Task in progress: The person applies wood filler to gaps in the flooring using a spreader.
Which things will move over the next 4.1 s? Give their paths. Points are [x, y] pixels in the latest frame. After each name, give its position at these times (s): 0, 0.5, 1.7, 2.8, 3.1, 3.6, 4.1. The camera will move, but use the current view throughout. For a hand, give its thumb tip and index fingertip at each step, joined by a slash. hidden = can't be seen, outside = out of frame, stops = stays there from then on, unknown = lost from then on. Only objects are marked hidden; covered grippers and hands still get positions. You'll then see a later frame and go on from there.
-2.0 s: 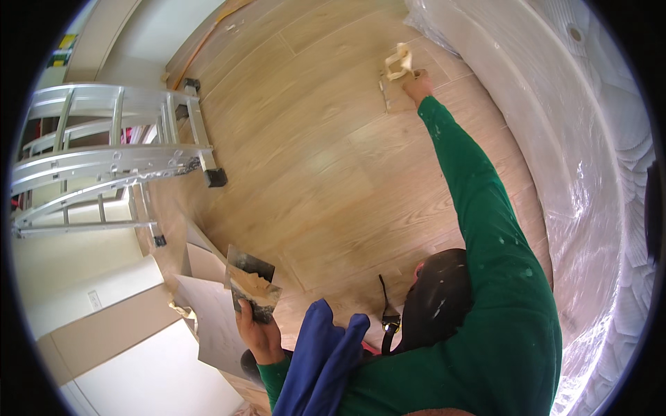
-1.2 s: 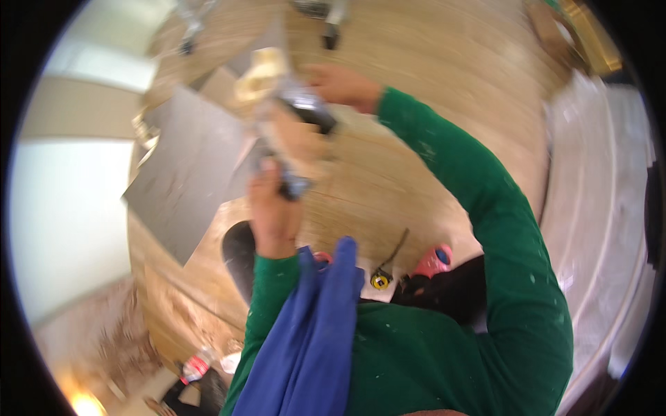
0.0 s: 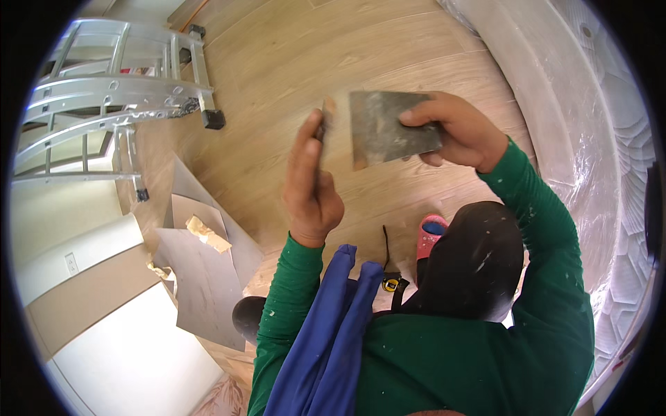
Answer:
metal spreader loaded with tan filler: [325, 125] [313, 140] [337, 204] stops
dark metal spreader with a dab of filler: [393, 127] [400, 101] [359, 80] [381, 94] [382, 91] [383, 106] [387, 119]
left hand: [318, 164]/[310, 135] [307, 151]/[311, 130] [330, 197]/[336, 198] stops
right hand: [409, 114]/[393, 122] [411, 123]/[392, 98] [369, 76]/[357, 81] [385, 85]/[373, 93] [389, 85]/[376, 91] [392, 102]/[379, 107] [399, 115]/[383, 121]

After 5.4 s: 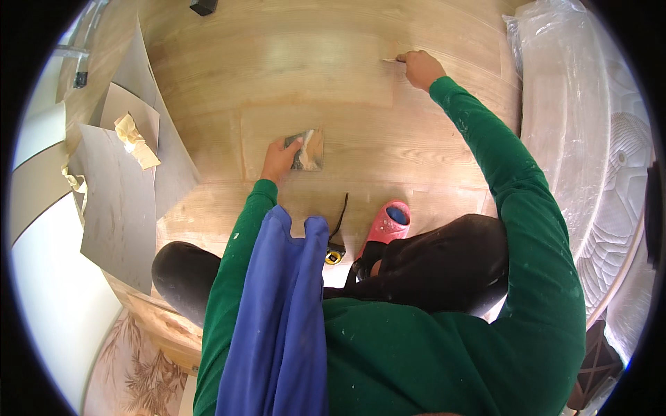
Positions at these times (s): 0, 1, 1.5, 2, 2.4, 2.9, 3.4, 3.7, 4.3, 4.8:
metal spreader loaded with tan filler: [305, 151] [305, 149] [305, 150] [305, 148] [332, 136] [344, 139] [296, 94] [292, 113] [380, 105] [354, 76]
dark metal spreader with a dab of filler: [393, 61] [388, 110] [388, 83] [395, 80] [389, 99] [389, 116] [433, 96] [359, 100] [408, 96] [415, 87]
left hand: [301, 137]/[303, 138] [301, 138]/[304, 139] [299, 138]/[301, 139] [298, 136]/[304, 137] [323, 130]/[329, 129] [333, 133]/[342, 130] [279, 93]/[286, 78] [276, 108]/[284, 95] [330, 139]/[379, 114] [324, 73]/[344, 57]
right hand: [410, 60]/[400, 54] [402, 118]/[396, 107] [402, 89]/[397, 83] [408, 90]/[401, 82] [402, 112]/[397, 100] [408, 136]/[391, 117] [434, 110]/[430, 99] [359, 111]/[361, 110] [422, 96]/[401, 92] [431, 105]/[412, 70]

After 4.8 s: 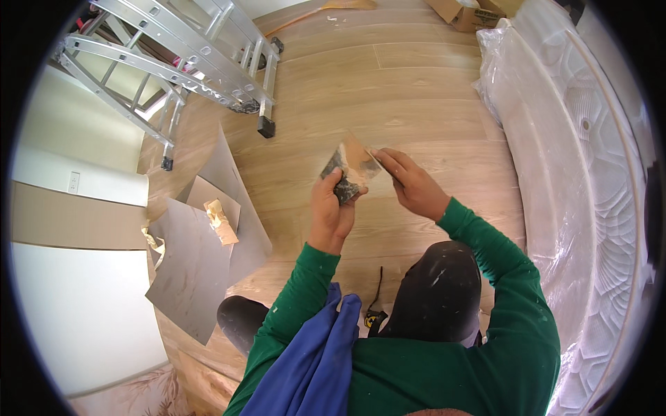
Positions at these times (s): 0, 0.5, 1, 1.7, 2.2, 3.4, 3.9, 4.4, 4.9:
metal spreader loaded with tan filler: [351, 168] [383, 181] [392, 181] [373, 216] [340, 212] [260, 385] [242, 385] [224, 392] [226, 388]
dark metal spreader with a dab of filler: [383, 166] [426, 174] [420, 184] [478, 163] [448, 131] [320, 204] [251, 318] [261, 315] [261, 318]
left hand: [335, 169]/[345, 160] [364, 202]/[383, 178] [381, 177]/[390, 169] [366, 209]/[369, 207] [328, 208]/[333, 204] [253, 390]/[255, 391] [242, 387]/[241, 389] [227, 391]/[225, 394] [233, 391]/[230, 392]
right hand: [399, 175]/[375, 157] [439, 170]/[421, 166] [440, 198]/[421, 180] [483, 166]/[476, 163] [459, 137]/[447, 133] [315, 196]/[313, 196] [248, 314]/[252, 315] [258, 312]/[263, 313] [257, 315]/[263, 317]

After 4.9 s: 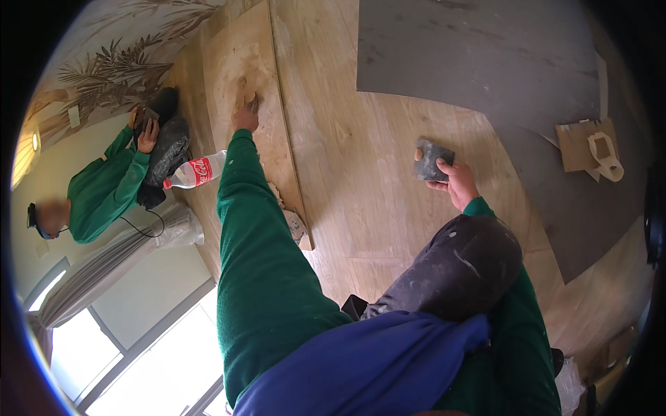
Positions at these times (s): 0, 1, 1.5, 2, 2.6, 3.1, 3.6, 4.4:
metal spreader loaded with tan filler: [248, 97] hidden hidden hidden hidden hidden [596, 378] [602, 371]
dark metal spreader with a dab of filler: [433, 161] hidden hidden hidden hidden [582, 401] hidden [586, 403]

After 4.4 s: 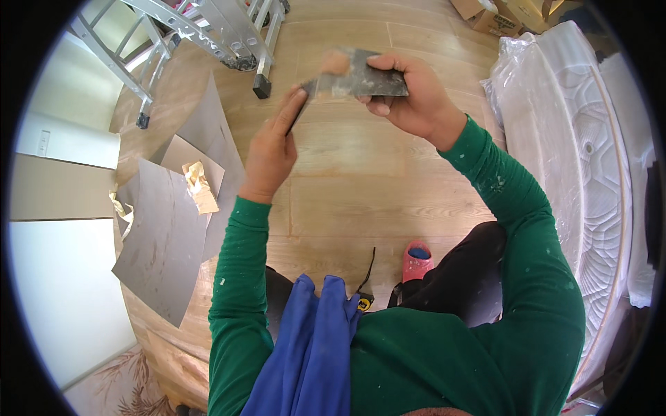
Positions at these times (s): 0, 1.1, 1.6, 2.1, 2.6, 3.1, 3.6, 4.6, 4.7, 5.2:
metal spreader loaded with tan filler: [304, 100] [292, 107] [271, 102] [290, 117] [285, 114] [250, 111] [262, 99] [322, 111] [324, 115] [448, 138]
dark metal spreader with a dab of filler: [366, 74] [363, 64] [338, 120] [343, 87] [336, 104] [342, 149] [340, 127] [400, 173] [405, 170] [507, 164]
left hand: [287, 130]/[301, 89] [276, 135]/[275, 106] [252, 111]/[260, 93] [275, 147]/[290, 112] [264, 116]/[278, 103] [231, 120]/[239, 109] [258, 119]/[253, 97] [314, 109]/[324, 105] [319, 113]/[329, 109] [441, 132]/[442, 130]
right hand: [378, 59]/[353, 67] [388, 57]/[355, 49] [365, 124]/[327, 109] [362, 71]/[332, 80] [356, 125]/[318, 102] [365, 157]/[336, 141] [351, 121]/[334, 122] [414, 178]/[396, 162] [419, 177]/[402, 162] [516, 178]/[512, 162]

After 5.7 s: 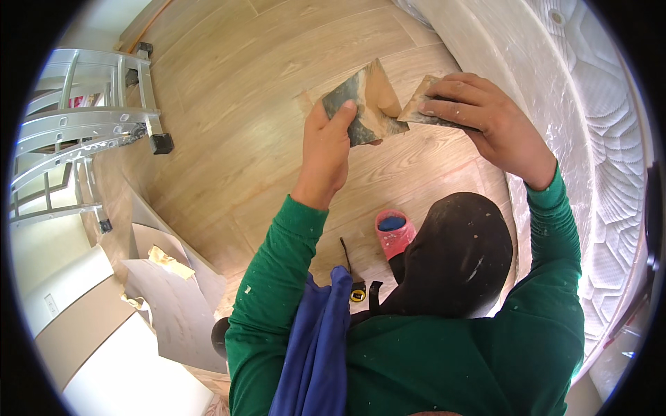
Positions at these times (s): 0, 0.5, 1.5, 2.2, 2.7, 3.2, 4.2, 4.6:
metal spreader loaded with tan filler: [364, 104] [266, 131] [256, 234] [264, 229] [265, 226] [251, 239] [249, 255] [269, 188]
dark metal spreader with a dab of filler: [432, 104] [435, 66] [437, 50] [423, 61] [398, 60] [415, 53] [384, 60] [372, 63]
left hand: [352, 101]/[361, 93] [252, 137]/[252, 126] [243, 239]/[242, 228] [249, 231]/[250, 225] [249, 229]/[250, 224] [237, 241]/[238, 235] [232, 258]/[234, 249] [257, 190]/[261, 177]
right hand: [461, 119]/[433, 102] [442, 69]/[430, 61] [441, 56]/[437, 50] [432, 62]/[422, 54] [411, 64]/[402, 56] [419, 58]/[414, 53] [429, 42]/[432, 44] [378, 69]/[378, 67]

